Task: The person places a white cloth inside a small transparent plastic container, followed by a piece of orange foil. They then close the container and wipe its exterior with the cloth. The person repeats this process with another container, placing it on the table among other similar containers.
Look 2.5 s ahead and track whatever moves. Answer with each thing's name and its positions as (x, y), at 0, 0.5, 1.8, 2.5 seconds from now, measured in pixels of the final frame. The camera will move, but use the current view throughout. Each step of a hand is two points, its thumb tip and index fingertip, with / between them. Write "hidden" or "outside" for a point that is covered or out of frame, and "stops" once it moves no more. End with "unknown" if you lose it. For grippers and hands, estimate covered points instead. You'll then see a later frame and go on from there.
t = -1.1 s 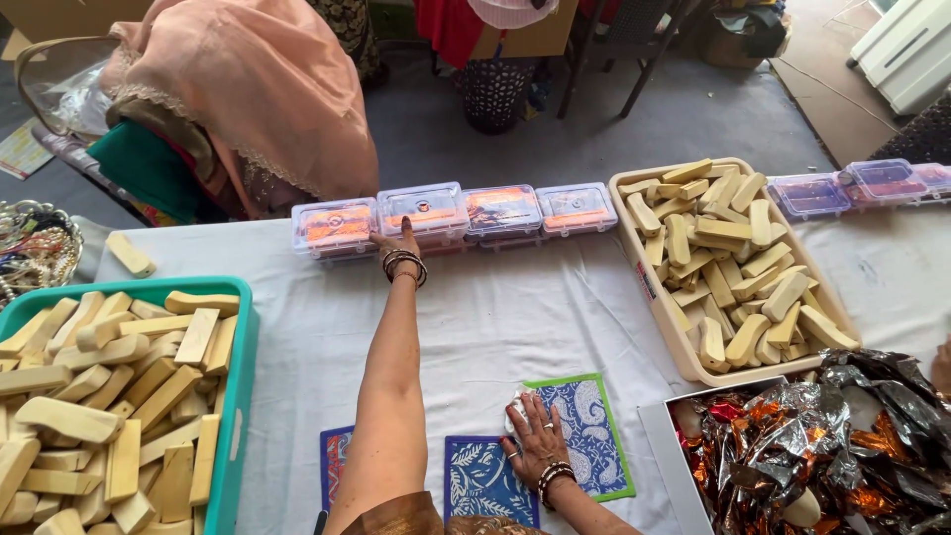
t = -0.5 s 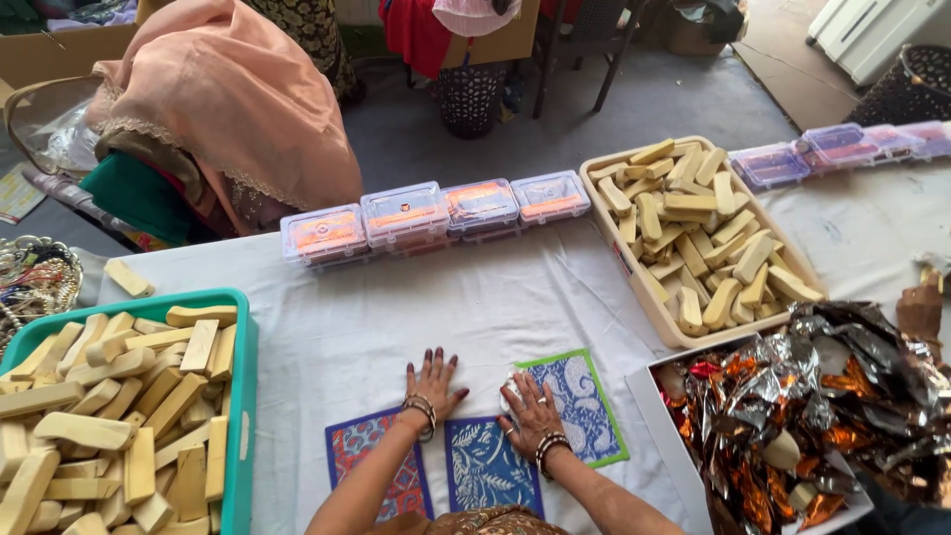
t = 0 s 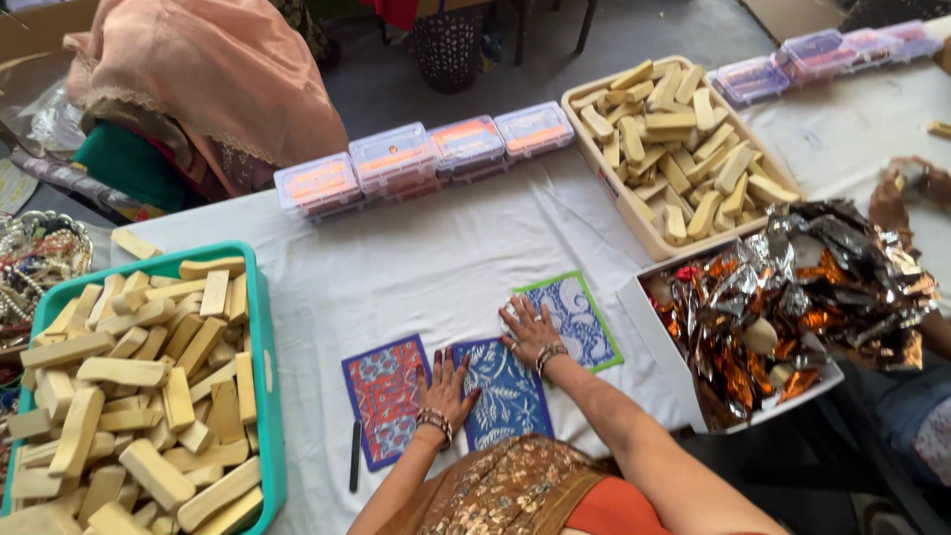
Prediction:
small white cloth: (516, 311) (554, 352) (542, 326) (552, 324)
left hand: (480, 389)/(467, 354) (473, 389)/(459, 353) (495, 407)/(471, 381) (251, 435)/(224, 430)
right hand: (503, 337)/(502, 307) (532, 393)/(531, 361) (540, 352)/(532, 326) (549, 345)/(543, 320)

